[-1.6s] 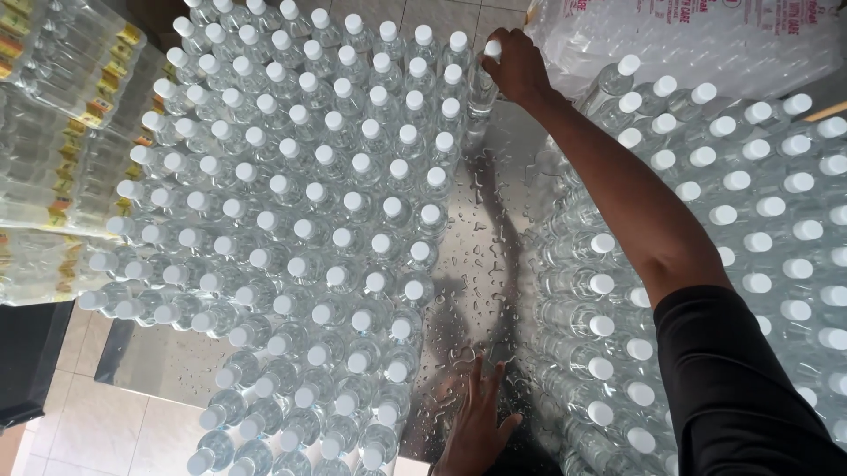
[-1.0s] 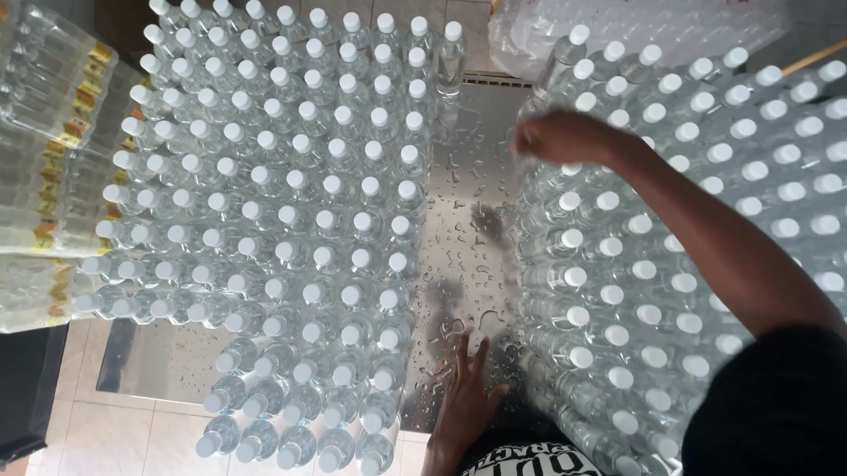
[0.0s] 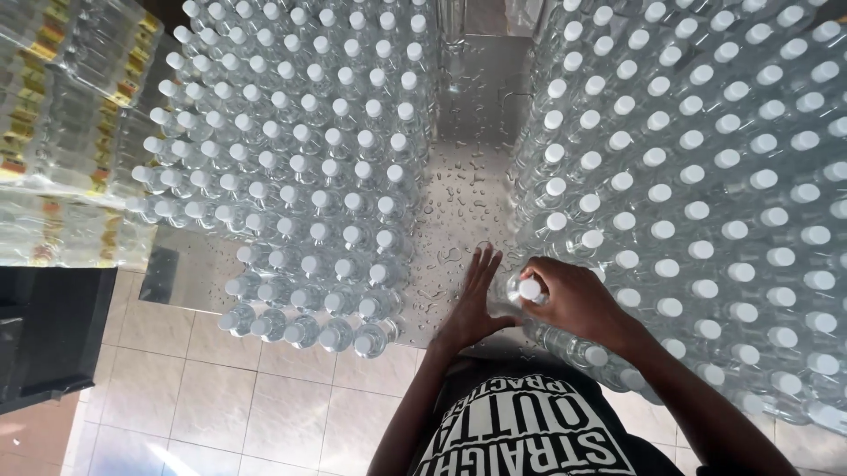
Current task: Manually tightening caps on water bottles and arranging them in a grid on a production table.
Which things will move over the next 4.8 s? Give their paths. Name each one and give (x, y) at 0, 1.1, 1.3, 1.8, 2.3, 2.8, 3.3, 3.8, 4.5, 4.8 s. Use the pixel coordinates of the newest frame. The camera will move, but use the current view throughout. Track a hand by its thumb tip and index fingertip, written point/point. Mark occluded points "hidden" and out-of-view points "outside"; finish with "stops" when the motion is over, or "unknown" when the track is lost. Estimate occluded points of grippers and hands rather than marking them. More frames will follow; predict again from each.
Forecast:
clear water bottle with white cap: (525, 290) (473, 275) (476, 274) (494, 295) (509, 306) (502, 319) (489, 351) (471, 322) (466, 284) (473, 242)
left hand: (524, 325)/(502, 254) (500, 276)/(483, 264) (499, 279)/(482, 263) (514, 328)/(503, 279) (506, 341)/(504, 285) (506, 356)/(509, 300) (478, 385)/(516, 358) (478, 342)/(502, 315) (467, 304)/(464, 256) (481, 268)/(451, 221)
right hand: (523, 303)/(527, 280) (578, 279)/(580, 253) (564, 281)/(562, 255) (537, 271)/(520, 248) (538, 271)/(575, 299) (546, 302)/(544, 288) (537, 365)/(536, 311) (497, 252)/(528, 267) (497, 243)/(521, 258) (490, 216)/(491, 207)

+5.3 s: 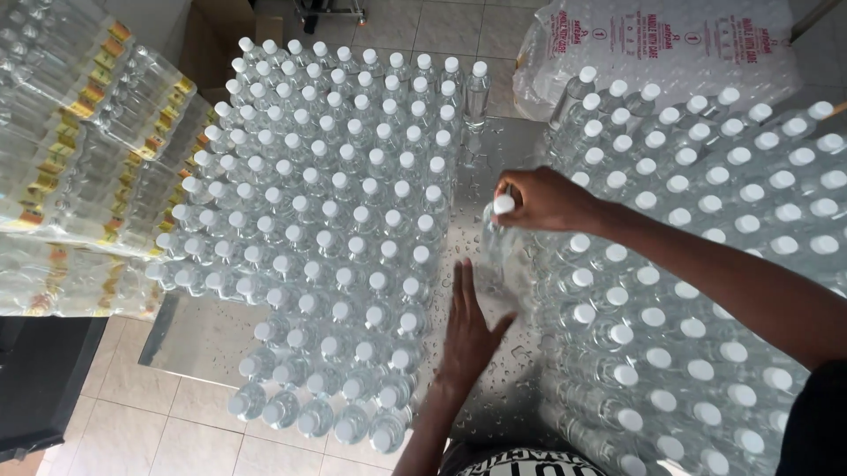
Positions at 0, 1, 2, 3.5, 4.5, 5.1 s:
clear water bottle with white cap: (498, 235) (476, 129) (468, 119) stops
clear water bottle with white cap: (565, 311) (565, 311) (567, 307) (495, 351) (528, 396) (529, 410)
left hand: (519, 314)/(465, 260) (515, 366)/(488, 316) (531, 398)/(514, 344) (526, 362)/(503, 341) (540, 448)/(530, 378) (536, 466)/(538, 403)
right hand: (498, 221)/(501, 199) (470, 102)/(480, 89) (564, 314)/(572, 286) (592, 365)/(583, 346) (573, 372)/(564, 360) (572, 389)/(569, 382)

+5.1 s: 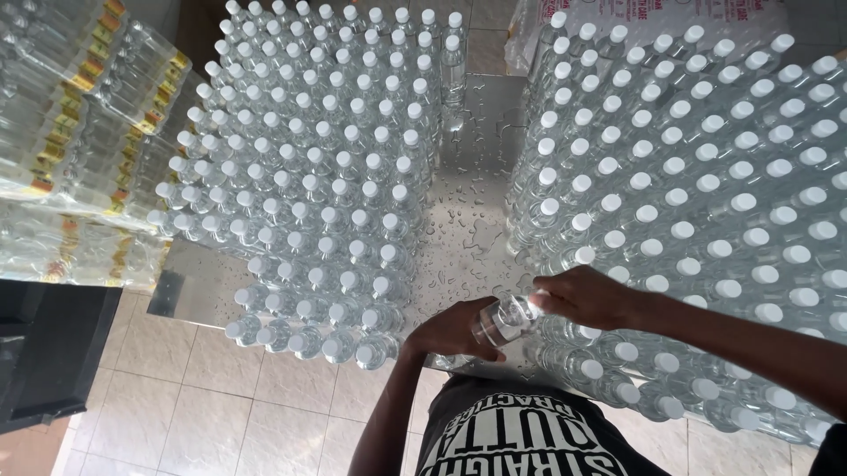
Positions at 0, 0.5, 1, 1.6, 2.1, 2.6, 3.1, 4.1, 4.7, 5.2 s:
clear water bottle with white cap: (500, 323) (485, 334) (467, 312) (474, 235) (471, 121) (456, 91) (449, 101) stops
left hand: (503, 363)/(508, 315) (476, 376)/(508, 348) (480, 336)/(485, 298) (473, 270)/(454, 223) (501, 263)/(466, 210) (492, 282)/(460, 240) (490, 297)/(467, 255) (488, 306)/(470, 264) (481, 301)/(462, 270) (483, 307)/(467, 279)
right hand: (540, 302)/(539, 300) (526, 343)/(523, 301) (499, 254)/(528, 277) (489, 208)/(497, 216) (466, 114)/(473, 103) (453, 94)/(461, 66) (456, 122)/(463, 99) (472, 116)/(471, 99) (465, 80)/(460, 50) (465, 68)/(463, 45)

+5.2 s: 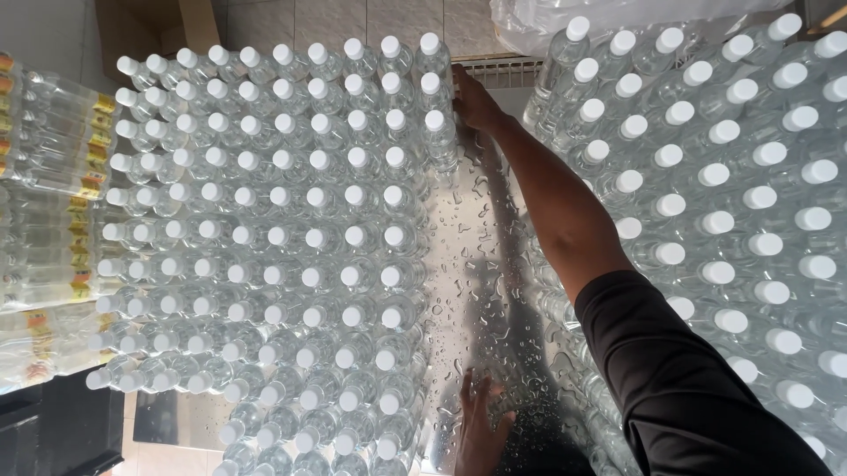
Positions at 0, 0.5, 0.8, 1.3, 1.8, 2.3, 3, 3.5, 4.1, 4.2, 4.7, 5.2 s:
clear water bottle with white cap: (441, 145) (441, 145) (442, 140) (444, 140) (443, 139) (444, 172) stops
clear water bottle with white cap: (573, 337) (573, 337) (573, 337) (573, 337) (573, 337) (573, 337) (555, 409) (510, 411) (514, 424) (517, 430) outside outside
left hand: (511, 411)/(488, 373) (514, 411)/(489, 372) (521, 415)/(496, 374) (523, 421)/(496, 380) (522, 421)/(497, 382) (529, 453)/(508, 405) (555, 474)/(505, 400) (541, 433)/(510, 386) (546, 437)/(519, 400) (550, 446)/(522, 407) outside/(541, 447) outside
right hand: (448, 96)/(440, 67) (463, 108)/(454, 66) (457, 169)/(457, 109) (446, 172)/(448, 110) (449, 172)/(465, 108) (558, 183)/(581, 171) (553, 408)/(560, 378) (602, 445)/(592, 384) (635, 470)/(619, 428) (626, 466)/(609, 426) (598, 466)/(571, 411) outside/(601, 444)

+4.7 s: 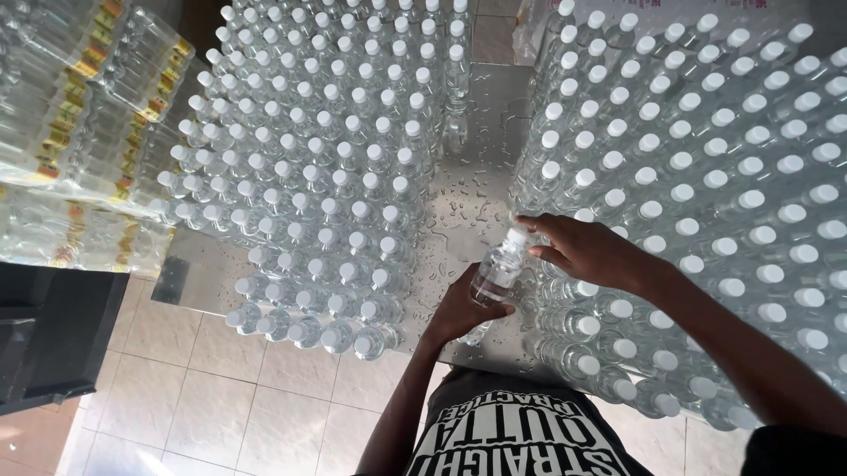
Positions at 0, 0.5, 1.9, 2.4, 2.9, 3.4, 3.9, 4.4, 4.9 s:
clear water bottle with white cap: (494, 282) (501, 311) (504, 322) (500, 342) (494, 309) (474, 281) (475, 167) (458, 109) (452, 111)
left hand: (515, 311)/(497, 271) (509, 347)/(512, 296) (498, 359)/(505, 306) (495, 384)/(516, 340) (506, 338)/(505, 293) (459, 299)/(482, 256) (494, 254)/(450, 196) (491, 303)/(463, 258) (485, 304)/(463, 262)
right hand: (533, 249)/(520, 220) (543, 284)/(542, 274) (545, 301)/(546, 300) (543, 350)/(544, 306) (524, 253)/(556, 280) (507, 250)/(533, 269) (467, 140)/(477, 135) (454, 90)/(467, 84) (472, 98)/(484, 86)

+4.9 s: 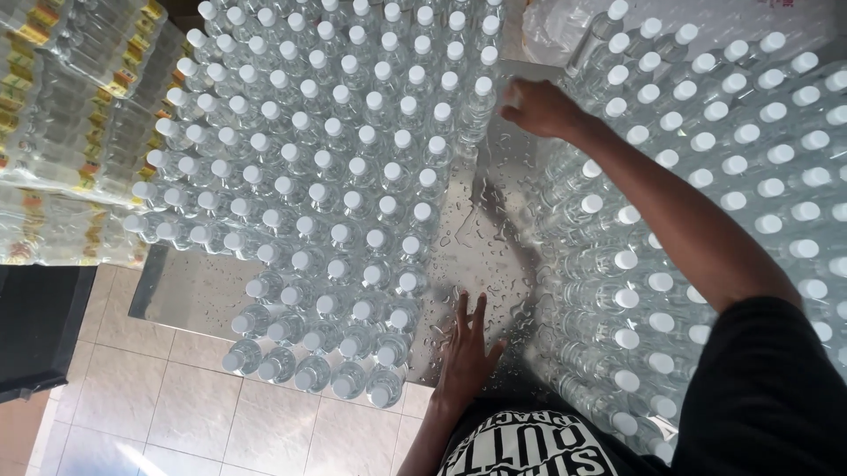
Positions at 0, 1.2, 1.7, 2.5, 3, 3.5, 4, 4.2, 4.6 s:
clear water bottle with white cap: (569, 217) (498, 307) (502, 313) (519, 345) (527, 366) (521, 407) (507, 336) (507, 310) (501, 288)
left hand: (505, 341)/(482, 295) (529, 338)/(511, 310) (539, 347)/(517, 317) (525, 400)/(524, 337) (519, 419)/(532, 362) (504, 455)/(543, 429) (523, 382)/(526, 347) (510, 351)/(497, 303) (487, 313)/(499, 274)
right hand: (501, 111)/(513, 96) (564, 289)/(560, 257) (589, 312)/(582, 294) (573, 329)/(580, 331) (583, 372)/(579, 345) (586, 444)/(591, 387) (537, 270)/(563, 292) (530, 266)/(552, 285) (549, 264)/(560, 275)

